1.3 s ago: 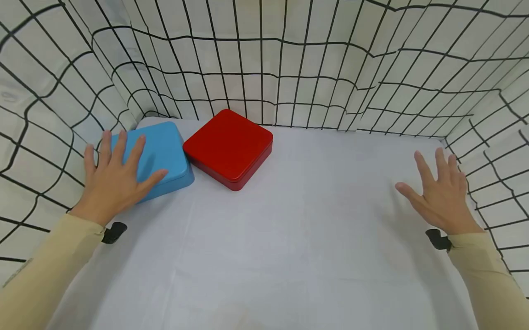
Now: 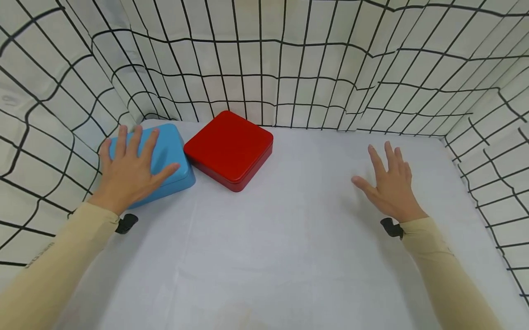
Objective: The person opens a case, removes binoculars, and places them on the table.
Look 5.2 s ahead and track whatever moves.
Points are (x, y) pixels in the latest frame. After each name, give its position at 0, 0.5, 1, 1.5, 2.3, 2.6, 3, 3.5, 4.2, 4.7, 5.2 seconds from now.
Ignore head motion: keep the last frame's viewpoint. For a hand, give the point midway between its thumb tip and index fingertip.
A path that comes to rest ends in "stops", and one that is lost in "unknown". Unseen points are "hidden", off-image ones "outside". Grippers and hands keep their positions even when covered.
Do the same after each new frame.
left hand: (157, 146) (159, 145) (162, 141) (169, 139) (178, 135) (183, 136) (187, 136) (193, 139) (197, 143) stops
right hand: (351, 162) (333, 161) (316, 159) (302, 159) (276, 159) (267, 160) (256, 160) (244, 161) stops

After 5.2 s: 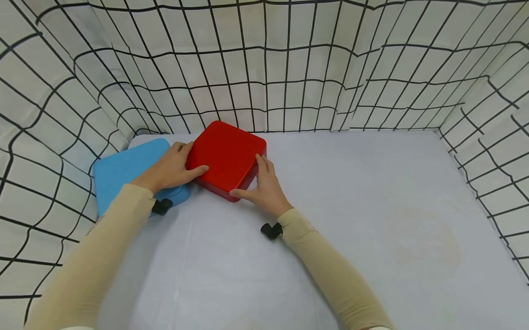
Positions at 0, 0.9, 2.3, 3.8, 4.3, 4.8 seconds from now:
red square tin case: (225, 159) (231, 160) (246, 167) (259, 173) stops
left hand: (191, 155) (198, 158) (209, 174) (224, 185) stops
right hand: (235, 172) (239, 172) (260, 174) (275, 181) stops

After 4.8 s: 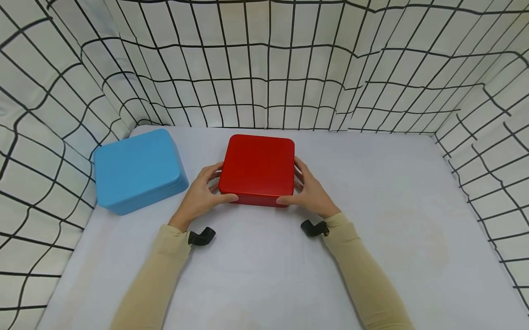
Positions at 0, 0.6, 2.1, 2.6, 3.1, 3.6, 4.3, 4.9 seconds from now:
red square tin case: (257, 169) (257, 169) (268, 175) (272, 176) (278, 178) (284, 179) (293, 180) (302, 182)
left hand: (222, 178) (221, 178) (230, 185) (235, 187) (240, 188) (246, 190) (255, 190) (265, 191)
right hand: (274, 176) (274, 177) (283, 183) (288, 184) (293, 186) (300, 186) (309, 188) (318, 190)

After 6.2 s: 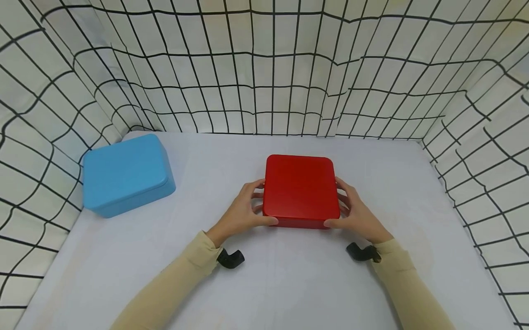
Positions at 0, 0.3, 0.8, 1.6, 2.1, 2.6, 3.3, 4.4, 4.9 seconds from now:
red square tin case: (301, 190) (301, 190) (303, 190) (311, 193) (315, 194) (316, 194) (319, 195) (332, 197) (337, 201)
left hand: (263, 199) (264, 199) (265, 199) (273, 202) (276, 203) (277, 203) (280, 204) (292, 208) (298, 211)
right hand: (318, 199) (319, 199) (321, 200) (329, 202) (333, 203) (333, 204) (337, 204) (350, 207) (357, 210)

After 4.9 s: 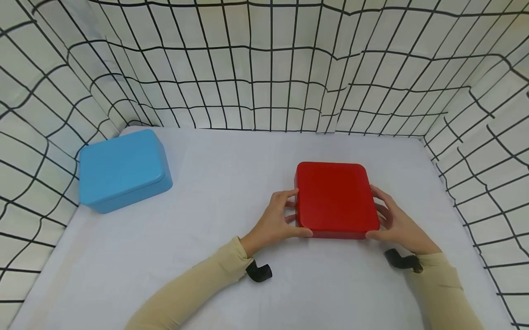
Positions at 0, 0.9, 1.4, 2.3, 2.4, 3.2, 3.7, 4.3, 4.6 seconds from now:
red square tin case: (336, 199) (343, 204) stops
left hand: (295, 209) (303, 215) (304, 217) (305, 220) (304, 220) (297, 206) stops
right hand: (355, 209) (363, 215) (364, 216) (366, 216) (365, 215) (372, 201) (370, 202) stops

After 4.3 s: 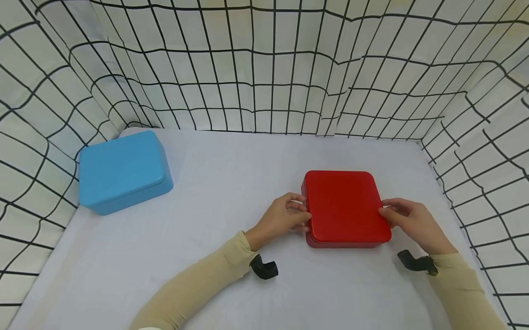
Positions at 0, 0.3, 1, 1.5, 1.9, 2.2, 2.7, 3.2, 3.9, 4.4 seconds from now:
left hand: (298, 208) (299, 208) (298, 210) (298, 211) (298, 214) (299, 216) stops
right hand: (368, 207) (367, 207) (367, 210) (366, 212) (366, 214) (366, 216) stops

